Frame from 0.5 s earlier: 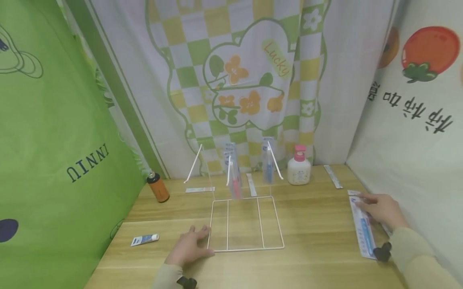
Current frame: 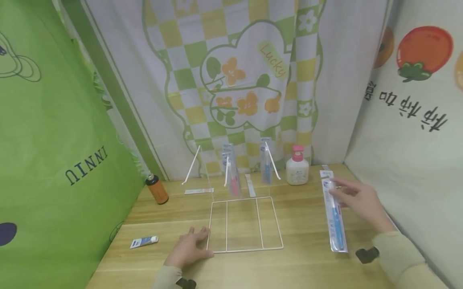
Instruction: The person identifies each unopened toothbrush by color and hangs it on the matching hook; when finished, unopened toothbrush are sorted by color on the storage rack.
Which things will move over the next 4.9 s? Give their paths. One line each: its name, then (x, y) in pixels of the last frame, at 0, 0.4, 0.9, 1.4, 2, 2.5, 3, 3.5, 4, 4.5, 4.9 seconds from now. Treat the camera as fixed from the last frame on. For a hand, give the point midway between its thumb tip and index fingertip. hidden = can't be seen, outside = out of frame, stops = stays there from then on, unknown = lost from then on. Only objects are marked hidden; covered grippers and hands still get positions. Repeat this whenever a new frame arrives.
packaged blue toothbrush: (334, 212) (309, 209) (289, 210) (283, 207) (273, 185) (268, 171) (267, 167) stops
right hand: (333, 185) (312, 188) (293, 197) (285, 193) (276, 174) (271, 159) (271, 156) (271, 157) (271, 157) (288, 165) (315, 174)

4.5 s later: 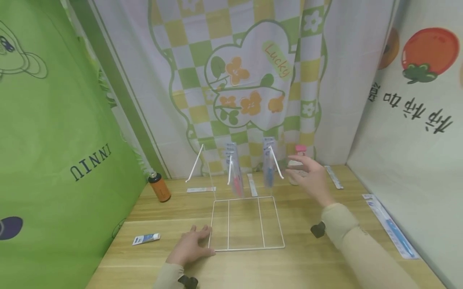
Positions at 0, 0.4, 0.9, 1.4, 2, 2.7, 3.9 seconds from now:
packaged blue toothbrush: (389, 225) (389, 225) (389, 225) (388, 224) (385, 225) (380, 220) (321, 202)
right hand: (290, 165) (317, 174) (366, 189) (379, 203) (377, 202) (372, 197) (316, 179)

